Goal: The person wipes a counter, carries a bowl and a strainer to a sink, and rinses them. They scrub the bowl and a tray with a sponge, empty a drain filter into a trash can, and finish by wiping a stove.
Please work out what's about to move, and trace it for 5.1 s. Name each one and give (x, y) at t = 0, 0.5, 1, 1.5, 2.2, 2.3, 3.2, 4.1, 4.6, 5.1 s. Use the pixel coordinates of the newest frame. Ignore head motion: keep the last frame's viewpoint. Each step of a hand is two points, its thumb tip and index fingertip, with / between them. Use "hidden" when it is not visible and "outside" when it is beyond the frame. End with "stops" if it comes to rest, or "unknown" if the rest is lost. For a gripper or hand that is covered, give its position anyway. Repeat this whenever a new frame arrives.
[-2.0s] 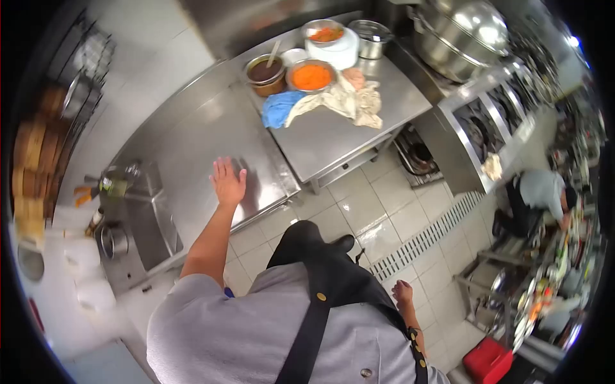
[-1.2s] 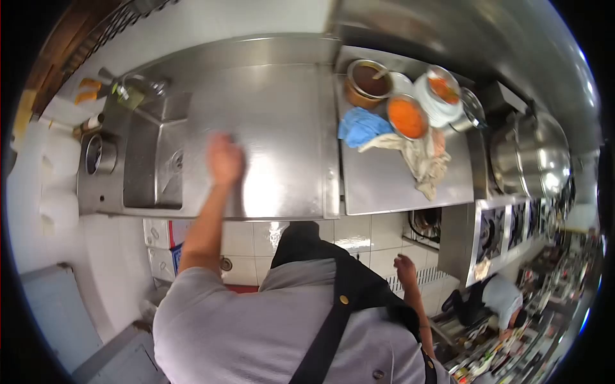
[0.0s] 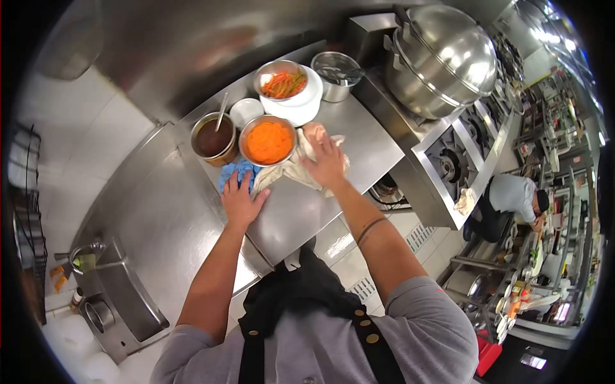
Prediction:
blue cloth: (236, 174) (277, 214) (244, 230) (261, 193) (237, 280) (232, 291) (243, 226) (238, 265) (186, 270) (241, 206)
large beige cloth: (288, 171) (331, 175) (295, 219) (289, 215) (274, 245) (272, 256) (266, 242) (265, 253) (188, 271) (278, 219)
peach and white rag: (321, 142) (367, 134) (346, 124) (371, 135) (281, 148) (271, 161) (405, 148) (342, 184) (263, 271) (329, 215)
steel bowl of carrot slices: (268, 140) (268, 140) (268, 140) (267, 140) (236, 215) (231, 227) (270, 178) (275, 154) stops
left hand: (260, 193)/(250, 175) (298, 222)/(295, 209) (250, 229)/(249, 216) (261, 160)/(265, 162) (230, 245)/(232, 242) (225, 259)/(227, 255) (256, 202)/(268, 201) (225, 250)/(233, 237) (159, 289)/(168, 269) (264, 229)/(255, 212)
right hand: (306, 160)/(316, 137) (369, 147)/(373, 133) (326, 131)/(335, 112) (358, 137)/(359, 122) (260, 165)/(259, 144) (253, 188)/(243, 173) (383, 148)/(393, 134) (325, 197)/(326, 175) (269, 254)/(254, 249) (390, 281)/(393, 271)

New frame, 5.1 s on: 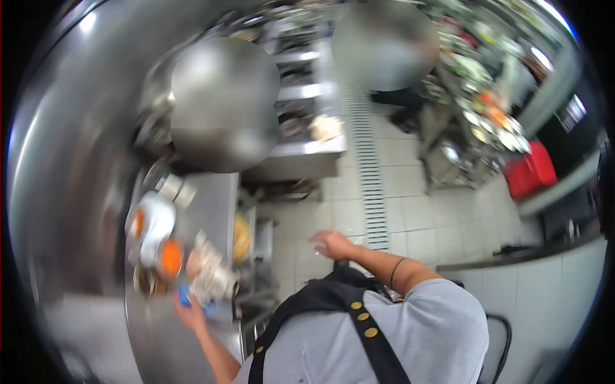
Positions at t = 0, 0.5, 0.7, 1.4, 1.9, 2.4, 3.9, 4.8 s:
small bowl of white batter: hidden (291, 26) (291, 26) (291, 26) (291, 26) (291, 26) (344, 29) (367, 19)
left hand: (188, 298)/(177, 294) (301, 189)/(298, 178) (321, 139)/(320, 131) (379, 71)/(380, 68) (355, 59)/(353, 58) (328, 51)/(325, 51) (323, 49)/(321, 49) (335, 38)/(335, 38)
right hand: (317, 250)/(311, 241) (386, 197)/(384, 191) (400, 186)/(399, 181) (425, 171)/(424, 173) (397, 78)/(397, 80) (334, 45)/(332, 48) (352, 34)/(350, 37) (372, 29)/(370, 30)

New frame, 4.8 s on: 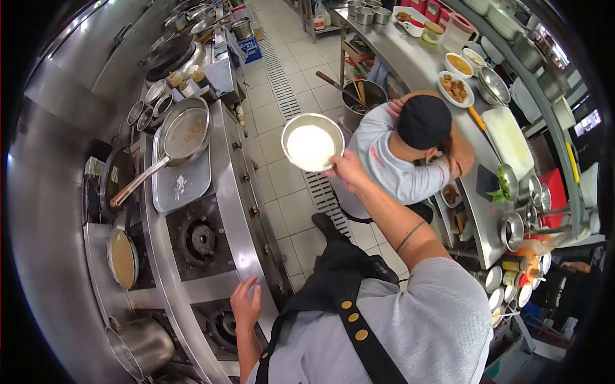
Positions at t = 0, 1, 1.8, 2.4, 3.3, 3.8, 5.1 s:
small bowl of white batter: (312, 142) (411, 56) (407, 52) (407, 52) hidden hidden hidden
rectangular metal tray: (182, 168) (182, 168) (182, 168) (191, 167) (229, 216) (246, 292) outside
large steel mixing bowl: (184, 133) (184, 133) (184, 133) (196, 130) (225, 175) (228, 249) outside
mesh strainer with wooden handle: (186, 132) (186, 132) (186, 132) (186, 132) (230, 174) (233, 248) outside
left hand: (259, 287)/(256, 277) (228, 214)/(227, 208) (242, 259)/(238, 253) (261, 336)/(255, 330) (201, 261)/(181, 245) (261, 358)/(255, 353) outside
right hand: (331, 158)/(326, 154) (417, 61)/(415, 61) (220, 160)/(223, 159) (220, 161)/(228, 164) (268, 197)/(270, 191) (279, 249)/(273, 247) outside

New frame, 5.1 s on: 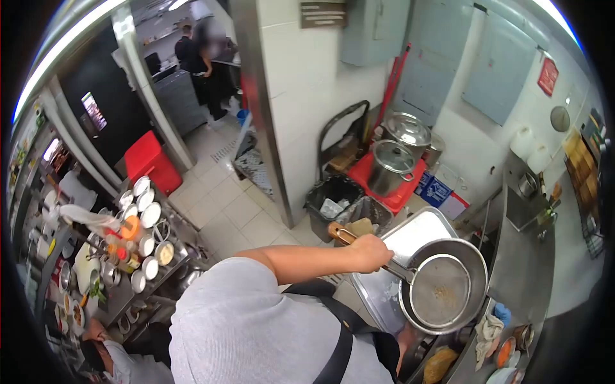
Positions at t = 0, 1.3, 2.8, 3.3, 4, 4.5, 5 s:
rectangular metal tray: (408, 269) (504, 253) (504, 265) (515, 260) stops
large steel mixing bowl: (443, 286) (519, 263) (531, 261) (536, 248) (522, 224) (524, 219) (524, 219)
mesh strainer with wooden handle: (440, 291) (528, 200) (520, 222) (514, 223) (518, 198) (524, 190) (526, 193)
left hand: (376, 268)/(380, 258) (501, 178)/(501, 171) (511, 196)/(510, 194) (508, 196)/(506, 194) (511, 166)/(513, 170) (513, 154)/(515, 158) (512, 159)/(514, 161)
right hand: (406, 322)/(414, 322) (499, 270)/(492, 278) (508, 276)/(510, 282) (532, 245)/(531, 252) (520, 231)/(517, 236) (547, 230)/(544, 235) (547, 224)/(549, 226)

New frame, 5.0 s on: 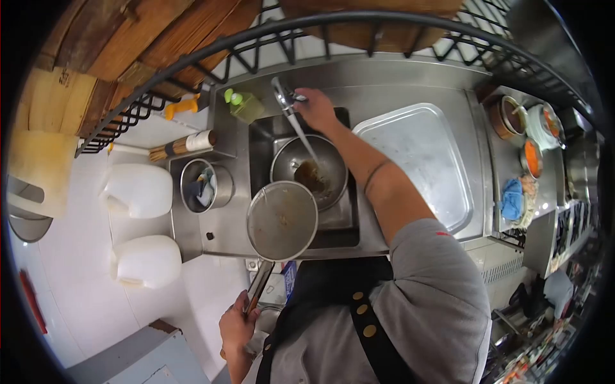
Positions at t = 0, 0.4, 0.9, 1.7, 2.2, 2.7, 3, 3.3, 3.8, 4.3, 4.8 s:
large steel mixing bowl: (309, 173) (309, 173) (309, 173) (307, 172) (304, 174) (324, 175) (319, 175) (316, 174) (303, 173) (317, 163) (303, 169)
mesh strainer with wooden handle: (283, 220) (352, 145) (418, 122) (412, 134) stops
left hand: (258, 312)/(244, 294) (308, 255)/(295, 227) (393, 230)/(391, 207) (302, 204)/(303, 202) (283, 210)/(283, 203) (272, 186)/(272, 176) (266, 178)/(269, 171) (259, 186)/(261, 176) (243, 200)/(244, 188) (238, 204)/(239, 193) (260, 180)/(260, 173)
right hand: (300, 106)/(300, 94) (389, 185)/(386, 182) (418, 200)/(422, 181) (351, 201)/(352, 180) (336, 203)/(344, 182) (358, 211)/(370, 185) (349, 213)/(364, 188) (346, 211)/(357, 186) (342, 208)/(353, 183) (363, 205)/(378, 170) (353, 179)/(355, 165)

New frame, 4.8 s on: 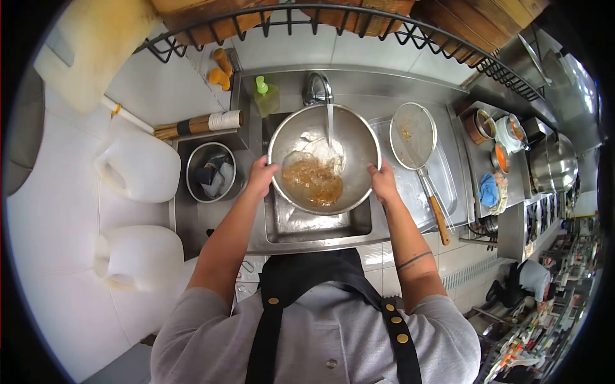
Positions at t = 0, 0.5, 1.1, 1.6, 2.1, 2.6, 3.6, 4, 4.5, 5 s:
large steel mixing bowl: (324, 159) (312, 155) (303, 154) (314, 153) (309, 147) (319, 161) (295, 160) (291, 185) (279, 200) (281, 220)
left hand: (281, 168)/(280, 162) (265, 174)/(261, 171) (259, 174)/(249, 176) (280, 181)/(276, 187) (264, 171)/(257, 176) (270, 183)/(260, 180) (249, 191)/(245, 197) (244, 217)/(238, 220) (237, 241)/(230, 246) (248, 271)/(244, 275)
right hand: (371, 168)/(371, 157) (299, 161)/(297, 156) (310, 161)/(306, 159) (313, 133)/(310, 128) (286, 179)/(276, 172) (316, 158)/(309, 154) (329, 117)/(330, 108) (322, 105)/(321, 94) (318, 93)/(319, 94) (318, 104)/(324, 98)

